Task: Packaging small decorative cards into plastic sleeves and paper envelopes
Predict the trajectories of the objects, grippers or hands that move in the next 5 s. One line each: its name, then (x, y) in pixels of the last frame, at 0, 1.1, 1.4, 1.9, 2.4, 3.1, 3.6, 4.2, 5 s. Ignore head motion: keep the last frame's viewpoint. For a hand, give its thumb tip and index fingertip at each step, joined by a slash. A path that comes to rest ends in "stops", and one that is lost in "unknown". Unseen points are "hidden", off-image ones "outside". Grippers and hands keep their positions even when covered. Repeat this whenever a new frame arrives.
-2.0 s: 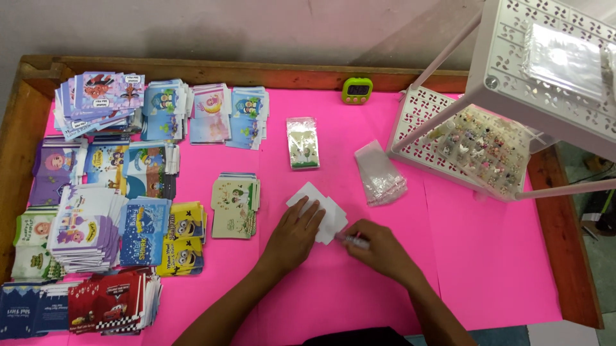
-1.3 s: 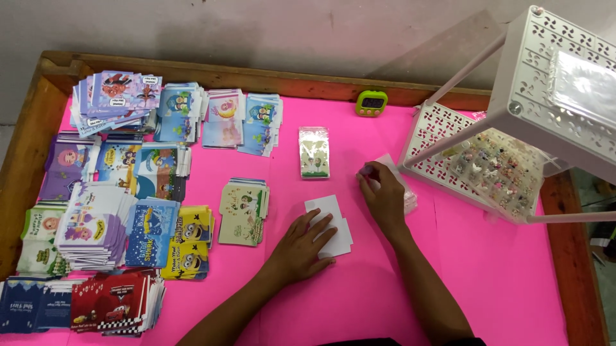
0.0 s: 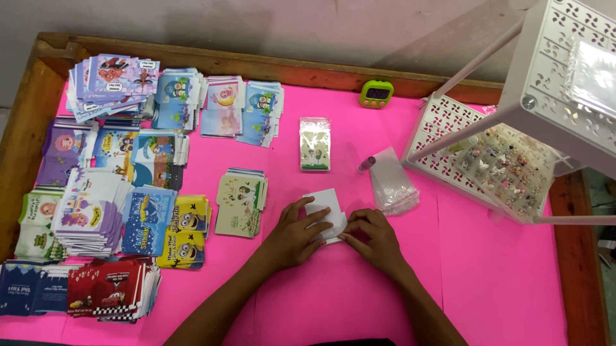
left hand: (324, 241)/(328, 226) (313, 232)/(320, 220) (313, 238)/(315, 232) (312, 239)/(319, 233) (309, 238)/(321, 236) (312, 241)/(322, 239) stops
right hand: (342, 234)/(346, 231) (333, 224)/(338, 222) (332, 231)/(337, 229) (333, 230)/(337, 227) (334, 229)/(337, 226) (332, 228)/(337, 226) (335, 227)/(339, 223) (337, 227)/(339, 219) (336, 232)/(337, 222)

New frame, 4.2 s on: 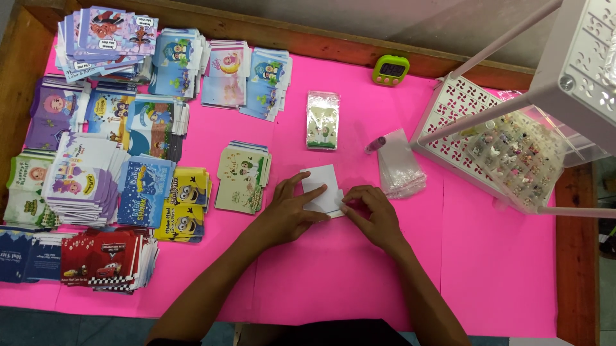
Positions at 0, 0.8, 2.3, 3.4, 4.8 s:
left hand: (314, 220)/(327, 219) (311, 220)/(329, 221) (305, 223)/(324, 196) stops
right hand: (342, 208)/(344, 201) (341, 214)/(342, 203) (319, 223)/(326, 234) (341, 220)/(350, 231) (350, 222)/(355, 230)

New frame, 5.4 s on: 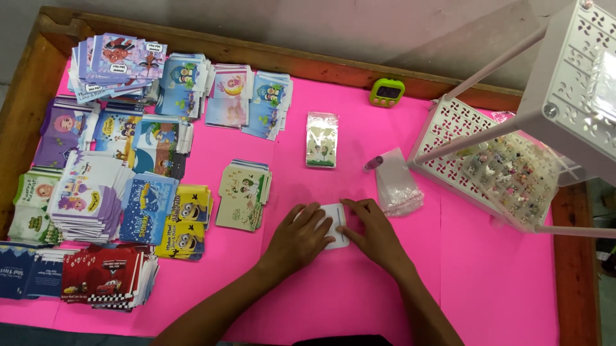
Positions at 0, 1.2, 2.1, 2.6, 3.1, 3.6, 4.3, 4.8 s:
left hand: (333, 237)/(331, 219) (327, 218)/(333, 214) (324, 227)/(334, 211) (323, 227)/(333, 211) (330, 222)/(329, 208) (321, 230)/(328, 211) (320, 234)/(329, 212) (321, 236)/(328, 217)
right hand: (341, 228)/(341, 201) (343, 227)/(343, 210) (345, 231)/(344, 212) (353, 237)/(345, 214) (352, 239)/(341, 213) (350, 233)/(345, 211) (346, 230)/(344, 212) (333, 209)/(338, 219)

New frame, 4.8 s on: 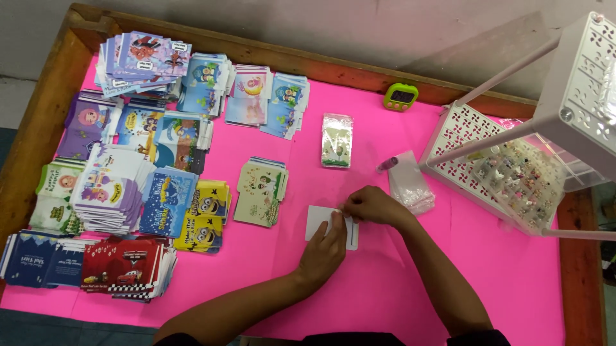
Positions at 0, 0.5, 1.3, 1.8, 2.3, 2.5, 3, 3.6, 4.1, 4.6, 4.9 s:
small paper envelope with a pale green print and white inside: (332, 227) (332, 227) (333, 228) (333, 228) (342, 235) (346, 238) (348, 244) (342, 254) (346, 254) (346, 254) (348, 249)
left hand: (336, 235)/(342, 216) (336, 232)/(342, 215) (334, 235)/(344, 213) (332, 233)/(342, 213) (343, 223)/(342, 216) (346, 226)/(344, 217) (345, 225)/(345, 222) (345, 231)/(343, 229) (338, 241)/(334, 235) (350, 229)/(343, 233) (350, 226)/(344, 226)
right hand: (348, 209)/(352, 219) (351, 211)/(359, 221) (359, 211)/(372, 222) (354, 217)/(357, 204) (356, 222)/(358, 216) (352, 230)/(357, 218) (357, 221)/(356, 216) (353, 226)/(349, 225) stops

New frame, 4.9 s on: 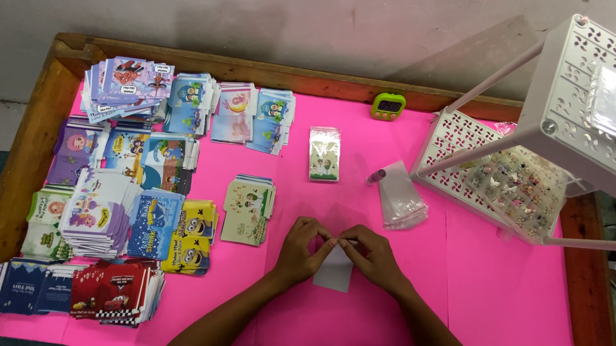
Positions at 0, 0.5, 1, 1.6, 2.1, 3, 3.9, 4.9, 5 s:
small paper envelope with a pale green print and white inside: (334, 265) (330, 257) (326, 237) (347, 230) (348, 231) (349, 230) (348, 227) (351, 231) (352, 232)
left hand: (336, 241)/(330, 241) (324, 232)/(319, 236) (303, 215)/(303, 217) (327, 236)/(331, 225) (332, 240)/(328, 219) (333, 240)/(338, 223) stops
right hand: (342, 243)/(339, 241) (358, 241)/(355, 241) (338, 256)/(334, 249) (353, 236)/(359, 224) (354, 232)/(369, 217) (356, 232)/(369, 211) (345, 239)/(353, 219) (338, 244)/(345, 228) (339, 244)/(346, 230)

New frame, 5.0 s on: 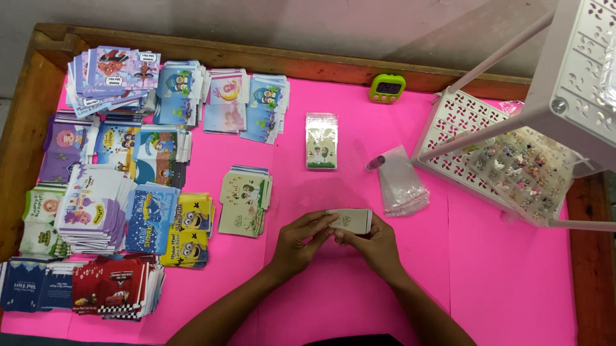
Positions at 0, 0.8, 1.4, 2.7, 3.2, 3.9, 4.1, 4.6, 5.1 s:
small paper envelope with a pale green print and white inside: (349, 222) (329, 199) (332, 234) (318, 227) (336, 253) (338, 222) (340, 217) (341, 211) (341, 222)
left hand: (331, 229)/(337, 215) (314, 213)/(312, 195) (320, 221)/(311, 194) (306, 208)/(307, 208) (332, 233)/(331, 230) (313, 210)/(314, 204) (329, 231)/(326, 220) (330, 227)/(328, 221) (331, 235)/(329, 214)
right hand: (336, 234)/(344, 220) (364, 213)/(366, 197) (359, 219)/(349, 220) (351, 235)/(350, 232) (339, 236)/(332, 240) (343, 229)/(346, 219) (344, 226)/(347, 212) (348, 226)/(361, 202) (410, 191)/(411, 184)

